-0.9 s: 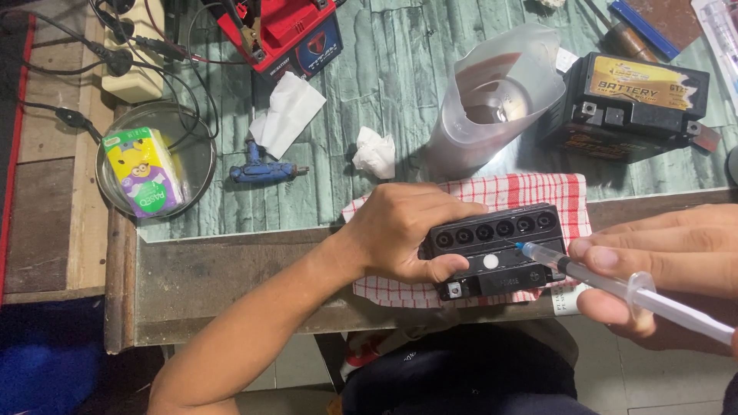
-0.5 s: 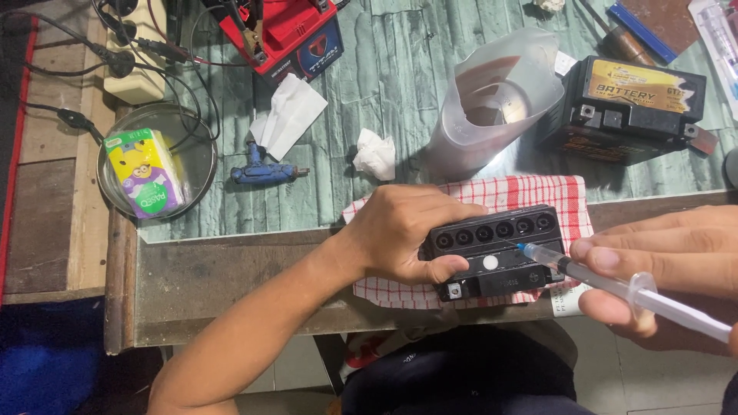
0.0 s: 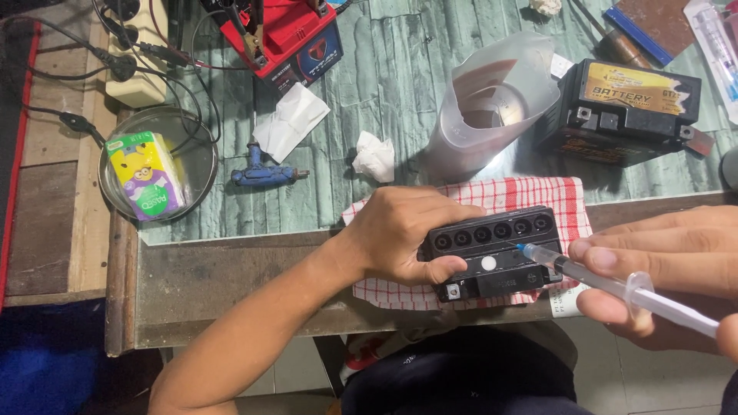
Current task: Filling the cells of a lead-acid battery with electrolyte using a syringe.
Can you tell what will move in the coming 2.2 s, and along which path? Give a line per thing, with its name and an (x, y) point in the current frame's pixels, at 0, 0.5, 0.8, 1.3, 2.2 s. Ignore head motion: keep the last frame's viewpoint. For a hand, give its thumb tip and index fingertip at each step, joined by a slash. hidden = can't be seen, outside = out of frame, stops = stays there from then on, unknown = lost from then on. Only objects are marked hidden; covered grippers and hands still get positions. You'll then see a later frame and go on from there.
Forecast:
right hand: (599, 306)/(599, 253) (599, 304)/(605, 258) (634, 310)/(597, 253) (682, 312)/(596, 254) (624, 299)/(608, 270)

